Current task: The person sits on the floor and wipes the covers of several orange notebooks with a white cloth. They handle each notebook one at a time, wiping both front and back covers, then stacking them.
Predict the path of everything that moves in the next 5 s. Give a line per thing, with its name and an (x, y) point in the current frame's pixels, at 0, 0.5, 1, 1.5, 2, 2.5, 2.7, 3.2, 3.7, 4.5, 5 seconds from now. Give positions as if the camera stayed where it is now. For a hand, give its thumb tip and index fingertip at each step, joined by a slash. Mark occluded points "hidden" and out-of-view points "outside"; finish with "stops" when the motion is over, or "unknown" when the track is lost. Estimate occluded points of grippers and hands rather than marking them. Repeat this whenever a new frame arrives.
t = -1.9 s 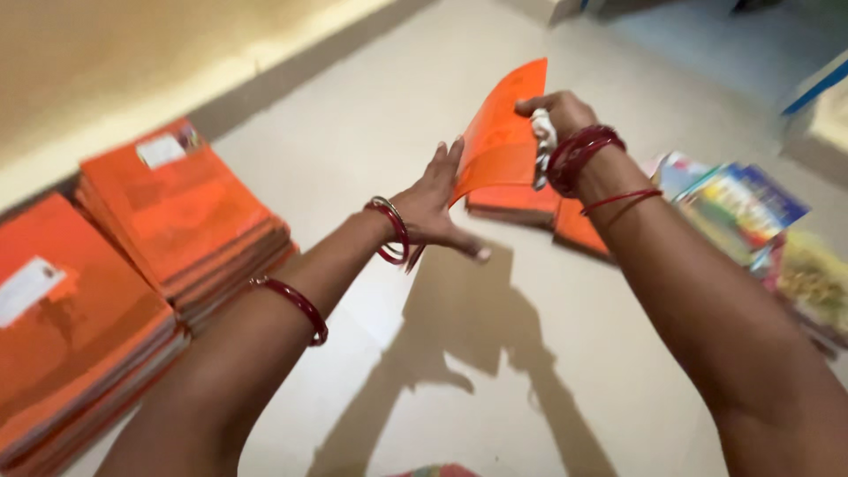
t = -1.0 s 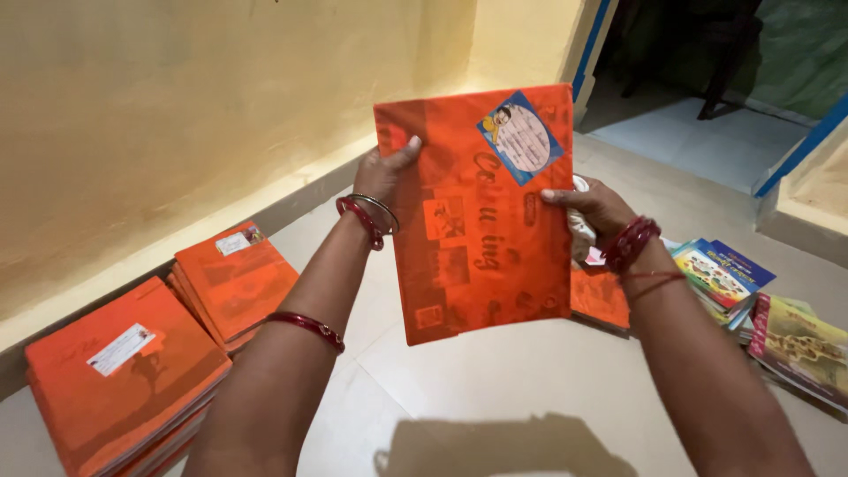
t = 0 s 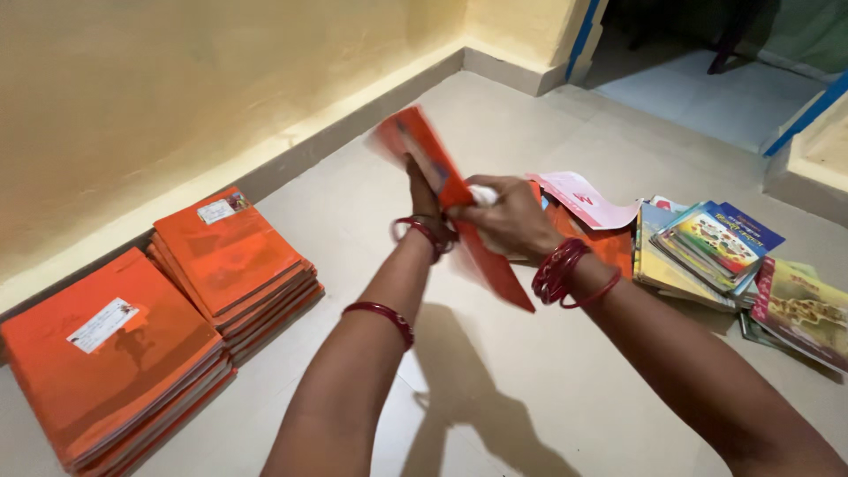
orange notebook with blue diamond label: (450, 199) (470, 162) (478, 167) (466, 182) (316, 136) (226, 167) (162, 184) (125, 323) (135, 344) (136, 341) (130, 347)
white cloth: (482, 195) (500, 176) (509, 122) (505, 112) (336, 229) (293, 250) (255, 259) (224, 323) (210, 320) hidden hidden
left hand: (398, 154)/(416, 172) (443, 146)/(461, 152) (422, 109)/(452, 101) (379, 97)/(420, 90) (210, 109)/(248, 119) (166, 192)/(129, 179) (81, 246)/(95, 254) (62, 356)/(45, 348) (44, 397)/(33, 397) (82, 384)/(42, 374) (213, 271)/(212, 247)
right hand: (469, 196)/(470, 179) (480, 187)/(474, 173) (481, 141)/(509, 104) (499, 125)/(504, 100) (322, 257)/(330, 188) (262, 200)/(253, 171) (220, 211)/(217, 183) (193, 312)/(200, 297) (194, 337)/(208, 318) (195, 327)/(206, 322) (298, 248)/(304, 245)

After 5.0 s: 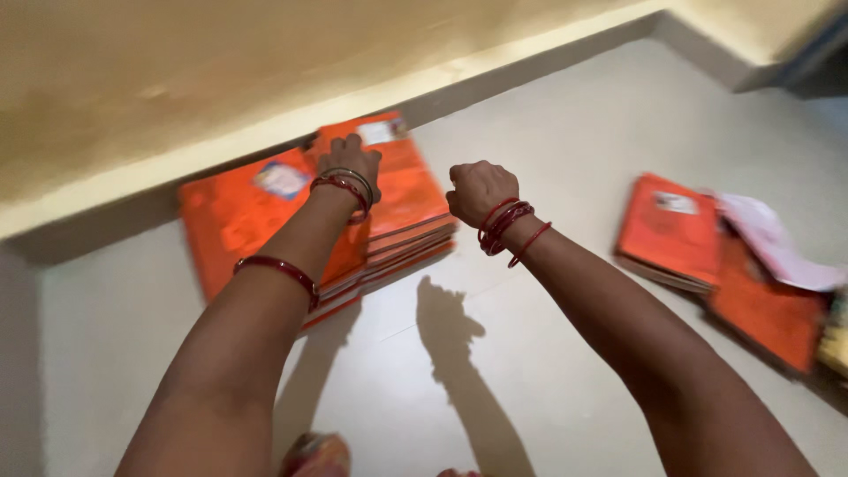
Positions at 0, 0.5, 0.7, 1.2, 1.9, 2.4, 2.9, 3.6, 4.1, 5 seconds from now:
orange notebook with motorcycle label and POWER print: (670, 231) (670, 231) (670, 231) (670, 231) (651, 227) (664, 229) (668, 263) (584, 324) (595, 309) (595, 309)
white cloth: hidden hidden hidden hidden (744, 308) (720, 295) (679, 353) (667, 337) (659, 324) (599, 271)
left hand: (368, 194)/(370, 168) (652, 249)/(677, 213) (677, 269)/(698, 242) (674, 295)/(683, 282) (669, 271)/(662, 260) (663, 272)/(660, 265) (671, 322)/(662, 315) (549, 305)/(556, 290) (544, 334)/(556, 275) (545, 340)/(560, 266)
right hand: (459, 195)/(464, 193) (780, 245)/(780, 246) outside (835, 356)/(829, 345) (743, 305)/(739, 301) (723, 275)/(711, 286) (678, 310)/(669, 303) (600, 378)/(607, 381) (671, 289)/(674, 291) (584, 292)/(585, 274)

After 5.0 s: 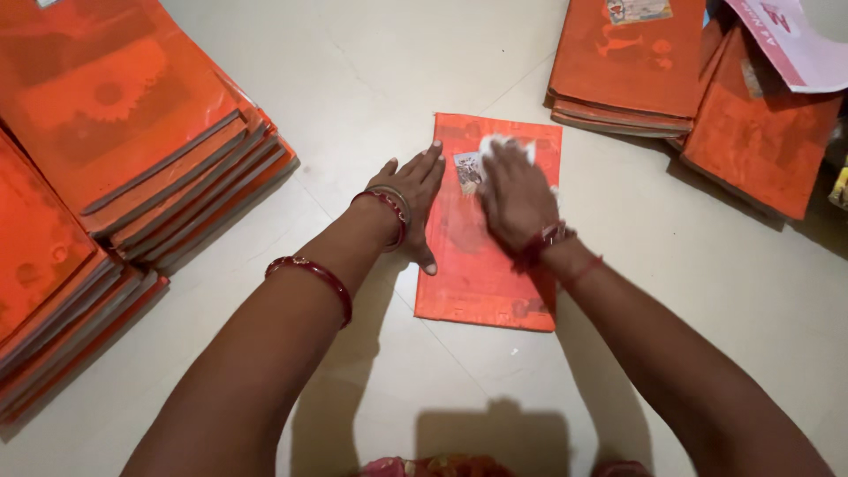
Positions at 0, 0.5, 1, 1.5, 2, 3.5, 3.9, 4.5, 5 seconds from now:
white cloth: (504, 148) (475, 161) (469, 201) (510, 149) (493, 245) (471, 273) (511, 232) (499, 175) (534, 186)
right hand: (484, 186)/(485, 156) (480, 192)/(463, 166) (470, 239)/(457, 207) (497, 177)/(493, 156) (502, 277)/(482, 248) (477, 310)/(460, 285) (503, 265)/(495, 239) (489, 212)/(480, 182) (518, 210)/(512, 187)

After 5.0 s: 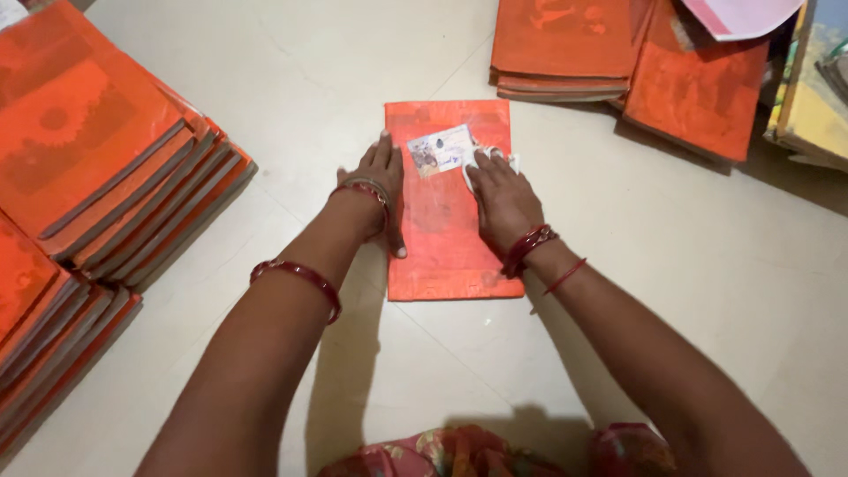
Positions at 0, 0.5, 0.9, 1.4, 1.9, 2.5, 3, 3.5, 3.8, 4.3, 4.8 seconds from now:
orange notebook with motorcycle label and POWER print: (452, 200) (453, 215) (452, 169) (484, 55) (429, 156) (474, 221) (463, 209) stops
white cloth: (490, 163) (491, 176) (552, 183) hidden hidden (553, 240) (448, 212) (481, 123) (450, 208) (509, 113) (481, 103)
left hand: (401, 264)/(396, 145) (431, 181)/(404, 172) (425, 130)/(422, 100) (475, 86)/(462, 27) (511, 127)/(482, 65) (404, 239)/(409, 169) (409, 273)/(411, 167) (411, 271)/(412, 164) (410, 269)/(412, 159) (414, 262)/(412, 152) (408, 250)/(408, 137)
right hand: (478, 188)/(470, 167) (482, 196)/(476, 177) (564, 175)/(559, 159) (458, 172)/(441, 169) (468, 204)/(470, 168) (525, 246)/(545, 228) (446, 248)/(438, 221) (482, 169)/(465, 127) (467, 254)/(440, 225) (492, 158)/(492, 114) (475, 150)/(463, 100)

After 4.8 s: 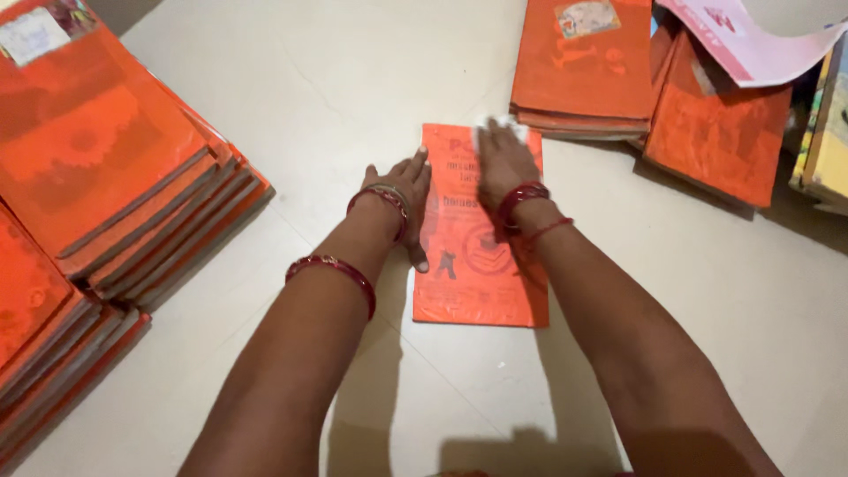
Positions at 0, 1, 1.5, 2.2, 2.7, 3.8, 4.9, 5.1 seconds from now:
orange notebook with motorcycle label and POWER print: (481, 225) (481, 225) (482, 221) (610, 87) hidden hidden hidden hidden
white cloth: (501, 133) (508, 250) (548, 153) (830, 27) hidden hidden hidden hidden
left hand: (422, 275)/(428, 162) (421, 278)/(429, 161) (423, 273)/(429, 161) outside unknown
right hand: (493, 177)/(483, 129) (515, 299)/(499, 257) (533, 148)/(556, 147) outside unknown

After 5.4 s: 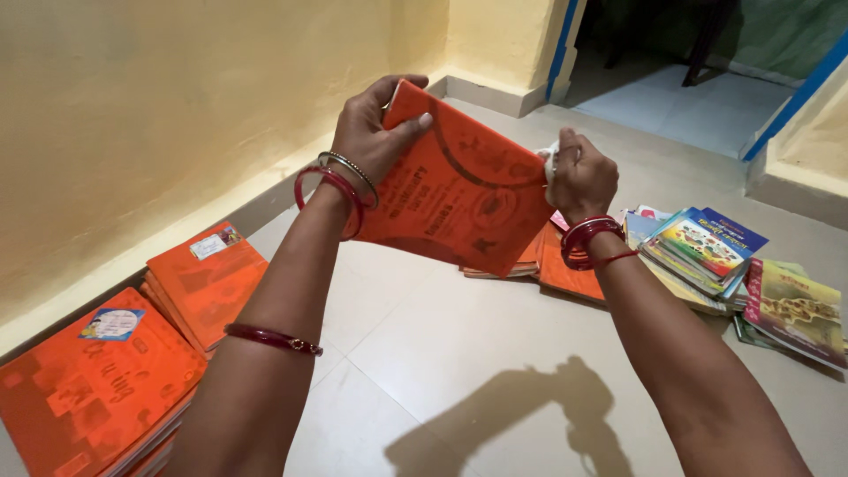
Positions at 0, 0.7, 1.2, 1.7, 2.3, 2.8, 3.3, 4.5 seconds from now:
orange notebook with motorcycle label and POWER print: (453, 186) (439, 254) (443, 251) (439, 222) (407, 163) (419, 201) (452, 207) (289, 193)
white cloth: (550, 164) (459, 147) (489, 133) (500, 142) (488, 187) (522, 178) hidden (398, 251)
left hand: (429, 117)/(423, 84) (473, 194)/(458, 188) (471, 171)/(439, 88) (447, 145)/(410, 75) (342, 94)/(298, 74) (319, 108)/(373, 137) (405, 158)/(430, 172) (205, 150)/(254, 149)
right hand: (568, 129)/(560, 150) (446, 110)/(470, 135) (509, 90)/(509, 107) (504, 106)/(508, 133) (485, 164)/(484, 174) (499, 181)/(512, 175) (544, 149)/(542, 143) (375, 228)/(380, 240)

